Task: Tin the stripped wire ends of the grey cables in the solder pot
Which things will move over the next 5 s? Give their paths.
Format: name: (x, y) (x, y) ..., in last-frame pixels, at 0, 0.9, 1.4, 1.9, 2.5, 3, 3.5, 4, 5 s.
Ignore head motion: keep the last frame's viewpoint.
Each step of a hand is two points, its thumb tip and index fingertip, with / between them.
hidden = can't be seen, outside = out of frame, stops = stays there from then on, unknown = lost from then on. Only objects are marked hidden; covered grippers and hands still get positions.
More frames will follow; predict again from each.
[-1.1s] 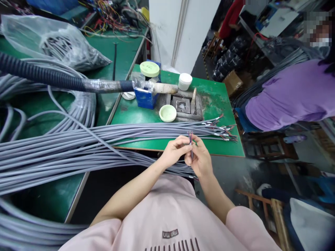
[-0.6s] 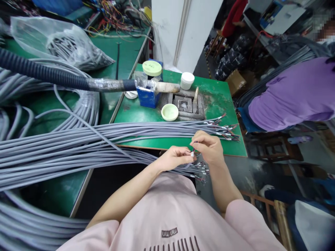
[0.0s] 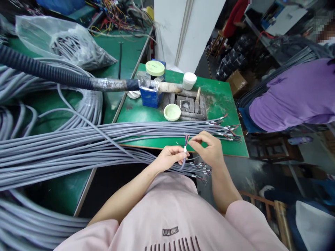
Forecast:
grey cable with stripped wire ends: (184, 162) (177, 157) (181, 156) (181, 154) (197, 138) (189, 117) (182, 117) (182, 114) (178, 101)
left hand: (188, 155)/(189, 156) (176, 145)/(179, 147) (182, 147)/(184, 147) (184, 148)/(185, 148) (182, 158)/(189, 148) (181, 149)/(184, 147) stops
right hand: (191, 141)/(191, 143) (188, 140)/(186, 140) (186, 134)/(185, 135) (189, 128)/(190, 132) (198, 122)/(195, 116) (182, 99)/(179, 98) (173, 101)/(171, 102) (174, 98)/(173, 99) (188, 85)/(190, 91)

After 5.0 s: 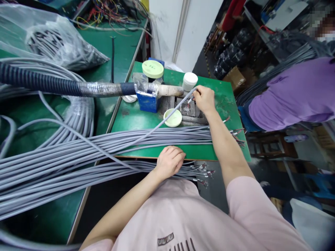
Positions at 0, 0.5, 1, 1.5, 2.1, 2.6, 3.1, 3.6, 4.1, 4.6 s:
grey cable with stripped wire ends: (179, 105) (203, 123) (201, 187) (192, 190) (194, 174) (194, 171) (195, 163) (195, 162) (193, 159) (203, 130)
left hand: (183, 158)/(186, 156) (191, 174)/(195, 173) (195, 158)/(195, 164) (198, 164)/(193, 175) (191, 160)/(188, 160) (189, 157)/(185, 158) (189, 154)/(186, 156) (190, 152)/(186, 155) (188, 149)/(186, 151) (181, 148)/(182, 147)
right hand: (191, 88)/(192, 95) (204, 103)/(199, 102) (204, 181)/(194, 185) (188, 179)/(190, 185) (188, 175)/(189, 173) (189, 159)/(189, 159) (188, 153)/(189, 153) (188, 150)/(191, 151) (186, 147)/(188, 150) (195, 106)/(198, 110)

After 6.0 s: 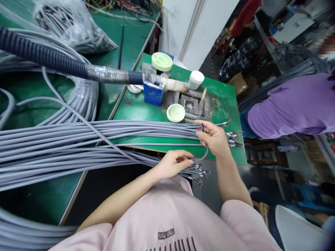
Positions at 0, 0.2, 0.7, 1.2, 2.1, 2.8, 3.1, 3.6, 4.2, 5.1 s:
grey cable with stripped wire ends: (206, 153) (202, 153) (202, 153) (199, 167) (195, 157) (198, 158) (197, 157) (198, 156) (199, 157) (196, 150)
left hand: (192, 159)/(193, 158) (195, 150)/(194, 147) (202, 153)/(199, 147) (196, 146)/(193, 148) (196, 146)/(190, 150) (193, 144)/(190, 146) (193, 145)/(191, 141) (198, 145)/(193, 146) (194, 145)/(190, 145) (189, 144)/(184, 140)
right hand: (196, 132)/(194, 122) (193, 143)/(193, 128) (189, 151)/(190, 132) (195, 152)/(192, 153) (196, 156)/(192, 162) (199, 155)/(194, 161) (198, 155)/(194, 161) (198, 155)/(194, 160) (194, 149)/(193, 148) (201, 141)/(199, 147)

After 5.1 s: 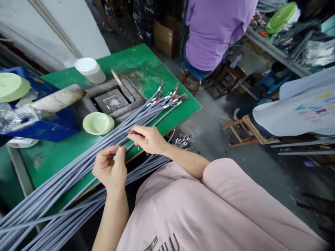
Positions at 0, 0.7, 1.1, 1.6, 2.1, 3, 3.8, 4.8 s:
grey cable with stripped wire ends: (131, 146) (139, 114) (134, 113) (135, 113) hidden hidden hidden hidden
grey cable with stripped wire ends: hidden hidden hidden hidden (175, 147) (123, 162) (118, 163) (128, 156)
left hand: (121, 147)/(116, 147) (110, 150)/(113, 151) (107, 151)/(110, 151) (105, 151)/(109, 152) (134, 147)/(134, 144) (103, 165)/(115, 157) (78, 165)/(87, 167) (66, 173)/(79, 174)
right hand: (126, 136)/(132, 141) (113, 96)/(117, 95) (110, 100)/(113, 98) (106, 97)/(113, 97) (179, 144)/(181, 144) (130, 168)/(133, 170) (125, 166)/(129, 169) (100, 144)/(113, 147)

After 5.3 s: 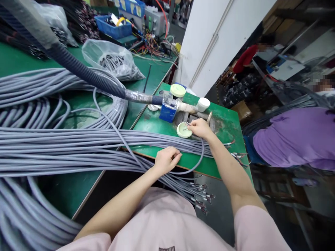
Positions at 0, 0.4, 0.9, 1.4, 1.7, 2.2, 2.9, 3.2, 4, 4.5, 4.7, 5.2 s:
grey cable with stripped wire ends: (203, 149) (201, 148) (211, 143) (208, 142) (212, 143) (204, 148) (210, 143) (208, 142) (210, 158) (200, 161) (201, 162) (199, 172)
left hand: (180, 155)/(180, 158) (181, 155)/(180, 157) (180, 154)/(179, 156) (180, 153)/(179, 155) (180, 153)/(179, 156) (180, 153)/(179, 155) (180, 153)/(179, 155) (180, 152)/(179, 155) (188, 151)/(187, 149) (197, 155)/(195, 156) (198, 160)/(197, 156) (202, 169)/(200, 173)
right hand: (189, 128)/(191, 132) (186, 128)/(188, 131) (205, 123)/(205, 126) (202, 125)/(202, 126) (202, 122)/(204, 126) (189, 128)/(191, 132) (204, 121)/(204, 125) (203, 123)/(202, 125) (201, 139)/(202, 145) (200, 156)/(198, 149) (201, 159)/(201, 150) (199, 160)/(201, 165)

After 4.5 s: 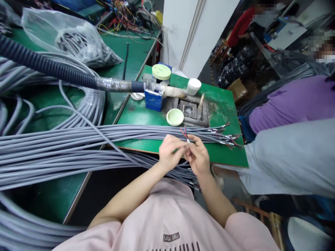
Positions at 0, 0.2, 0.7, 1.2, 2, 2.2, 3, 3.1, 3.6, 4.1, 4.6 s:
grey cable with stripped wire ends: (191, 149) (192, 150) (190, 160) (186, 165) (180, 159) (180, 155) (200, 126) (198, 125) (190, 128) (195, 123) (205, 112)
left hand: (186, 143)/(186, 144) (188, 148)/(187, 144) (193, 157)/(192, 161) (192, 156)/(191, 160) (182, 146)/(184, 149) (180, 143)/(185, 145) (189, 165)/(193, 160) (189, 165)/(193, 160) (188, 165)/(192, 162) stops
right hand: (190, 143)/(188, 136) (192, 147)/(191, 137) (190, 148)/(192, 152) (211, 131)/(205, 139) (195, 151)/(189, 148) (186, 158)/(178, 157) (188, 110)/(184, 109) (186, 110)/(182, 109) (178, 112)/(176, 112) (183, 105)/(181, 105) (204, 96)/(202, 96)

